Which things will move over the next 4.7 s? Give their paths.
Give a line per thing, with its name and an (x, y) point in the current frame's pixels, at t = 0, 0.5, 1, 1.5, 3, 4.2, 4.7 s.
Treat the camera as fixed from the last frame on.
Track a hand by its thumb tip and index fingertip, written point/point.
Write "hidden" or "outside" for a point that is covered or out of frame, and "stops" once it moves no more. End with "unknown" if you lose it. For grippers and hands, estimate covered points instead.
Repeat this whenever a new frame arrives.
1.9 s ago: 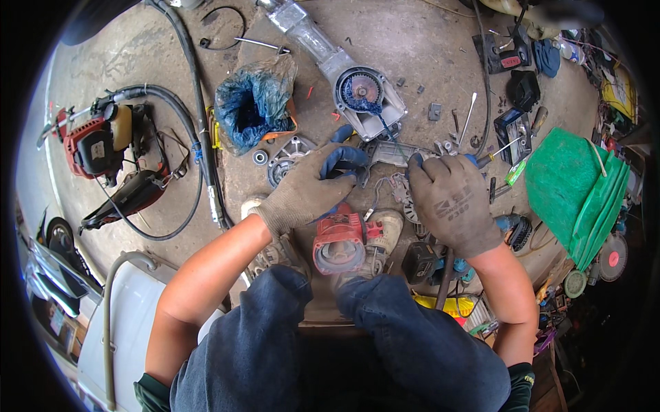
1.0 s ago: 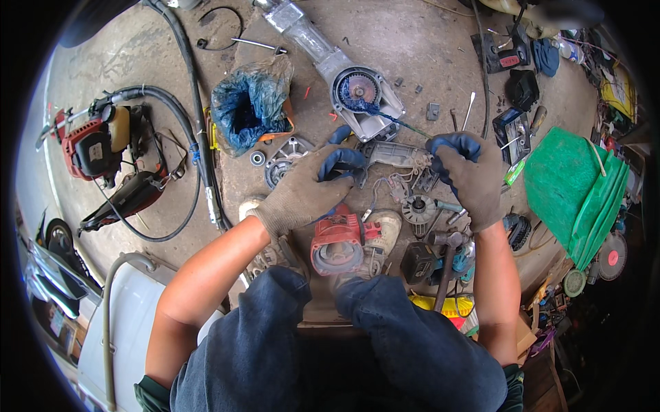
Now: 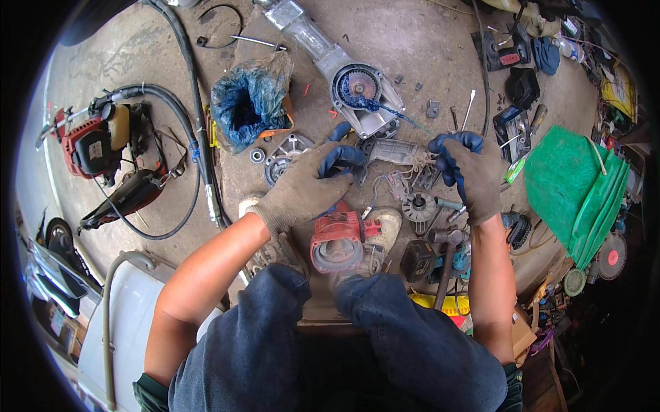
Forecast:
thin grease-coated stick: (407, 119) (406, 122) (408, 122) (413, 122) (405, 131) (403, 102) (398, 94)
left hand: (345, 178)/(352, 156) (346, 179)/(353, 159) (345, 178)/(354, 158) (345, 178)/(353, 156) (346, 178)/(353, 157) (346, 180)/(351, 140) (345, 179)/(350, 147)
right hand: (444, 140)/(437, 147) (445, 142)/(435, 148) (449, 148)/(437, 155) (451, 158)/(447, 149) (437, 162)/(433, 159) (436, 119)/(438, 98) (431, 109)/(430, 88)

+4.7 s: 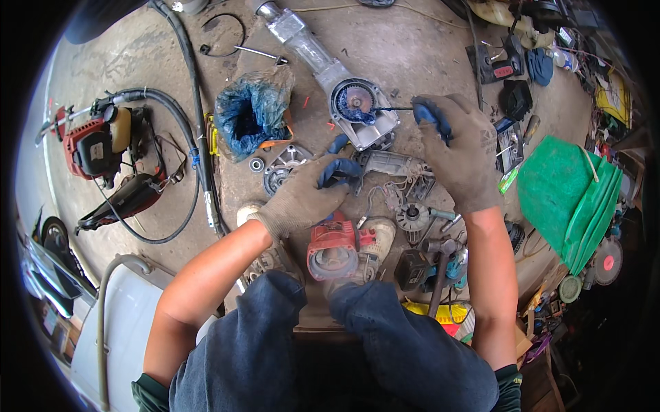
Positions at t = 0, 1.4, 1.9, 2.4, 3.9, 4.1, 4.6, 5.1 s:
thin grease-coated stick: (395, 108) (397, 125) (397, 123) (389, 120) (378, 111) (376, 102) (397, 101) (397, 100)
left hand: (342, 189)/(348, 159) (344, 190)/(349, 155) (343, 190)/(348, 156) (343, 189)/(349, 154) (344, 188)/(351, 166) (343, 187)/(352, 167) (344, 189)/(351, 171) (343, 188)/(351, 158)
right hand: (426, 123)/(425, 103) (426, 142)/(427, 122) (425, 142)/(427, 119) (419, 140)/(414, 115) (397, 110)/(390, 105) (404, 99)/(395, 91) (434, 108)/(428, 91) (436, 103)/(430, 87)

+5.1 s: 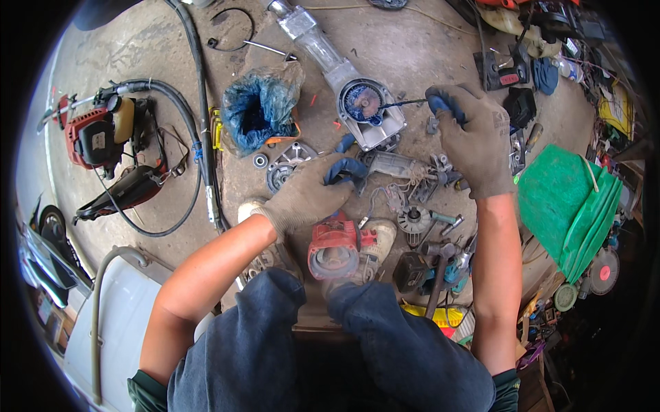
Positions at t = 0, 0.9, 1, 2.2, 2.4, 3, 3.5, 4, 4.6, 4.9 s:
thin grease-coated stick: (405, 102) (407, 112) (401, 112) (413, 117) (407, 115) (409, 113) (411, 119) (407, 126) (398, 111) (408, 113)
left hand: (346, 187)/(356, 158) (346, 187)/(354, 155) (346, 187)/(355, 154) (345, 188)/(355, 158) (346, 189)/(355, 155) (346, 188)/(355, 155) (345, 187)/(352, 153) (345, 188)/(355, 158) (345, 187)/(356, 173) (346, 187)/(355, 173)
right hand: (444, 107)/(438, 90) (444, 128)/(437, 104) (443, 128)/(435, 105) (452, 132)/(447, 117) (441, 129)/(437, 115) (444, 125)/(440, 119) (446, 132)/(447, 125) (439, 140)/(439, 128) (424, 123)/(420, 97) (444, 125)/(441, 105)

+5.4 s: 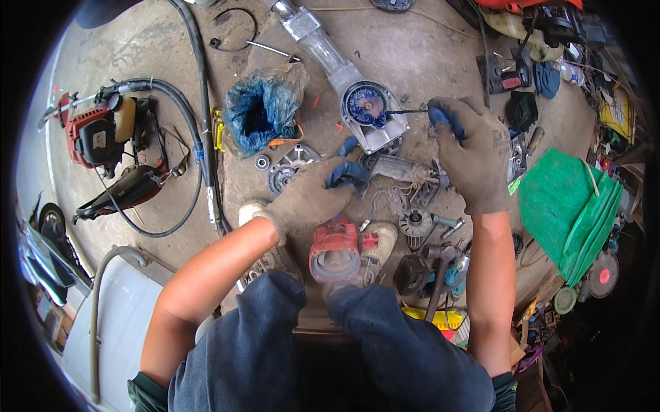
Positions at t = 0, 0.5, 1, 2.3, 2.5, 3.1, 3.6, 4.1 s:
thin grease-coated stick: (408, 111) (407, 111) (405, 120) (421, 117) (489, 180) (480, 192) (417, 131) (412, 126)
left hand: (348, 190)/(359, 170) (349, 190)/(358, 163) (348, 190)/(358, 176) (248, 194)/(261, 173) (133, 196)/(144, 169) (108, 211)/(125, 183) (311, 219)/(322, 187) (299, 220)/(312, 191)
right hand: (444, 123)/(439, 104) (435, 122)/(436, 104) (436, 128)/(436, 114) (457, 110)/(464, 126) (527, 199)/(519, 207) (507, 219)/(508, 204) (461, 146)/(460, 140) (450, 136)/(445, 135)

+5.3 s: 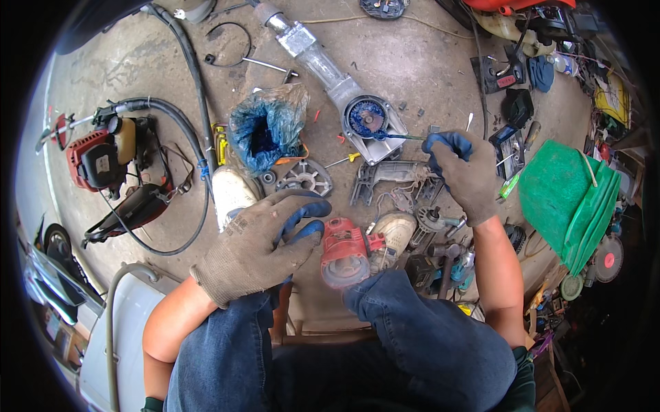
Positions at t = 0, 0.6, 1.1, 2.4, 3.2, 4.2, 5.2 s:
right hand: (434, 143)/(431, 146) (432, 142)/(433, 145) (431, 143)/(430, 145) (446, 153)/(449, 146) (439, 138)/(440, 124) (437, 156)/(438, 140) (435, 137)/(436, 125)

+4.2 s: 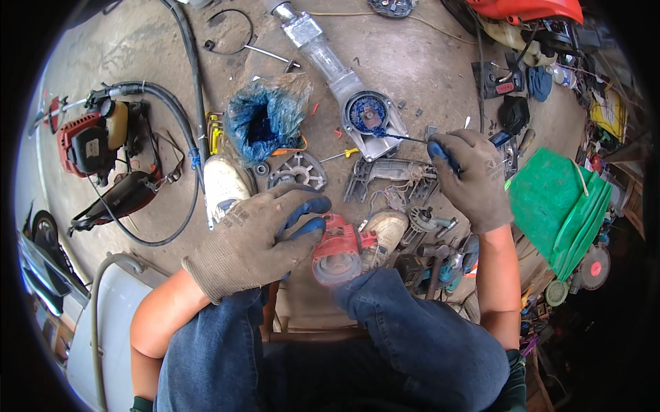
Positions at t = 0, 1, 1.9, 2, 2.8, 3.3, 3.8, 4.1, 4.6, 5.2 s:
thin grease-coated stick: (405, 138) (404, 128) stops
right hand: (437, 156)/(438, 140) (436, 137)/(437, 126) (436, 131)/(439, 122) (435, 130)/(438, 120) (440, 137)/(442, 128) (441, 145)/(440, 133) (436, 145)/(437, 133) (430, 140)/(433, 128) (443, 142)/(443, 131) (438, 143)/(438, 129)

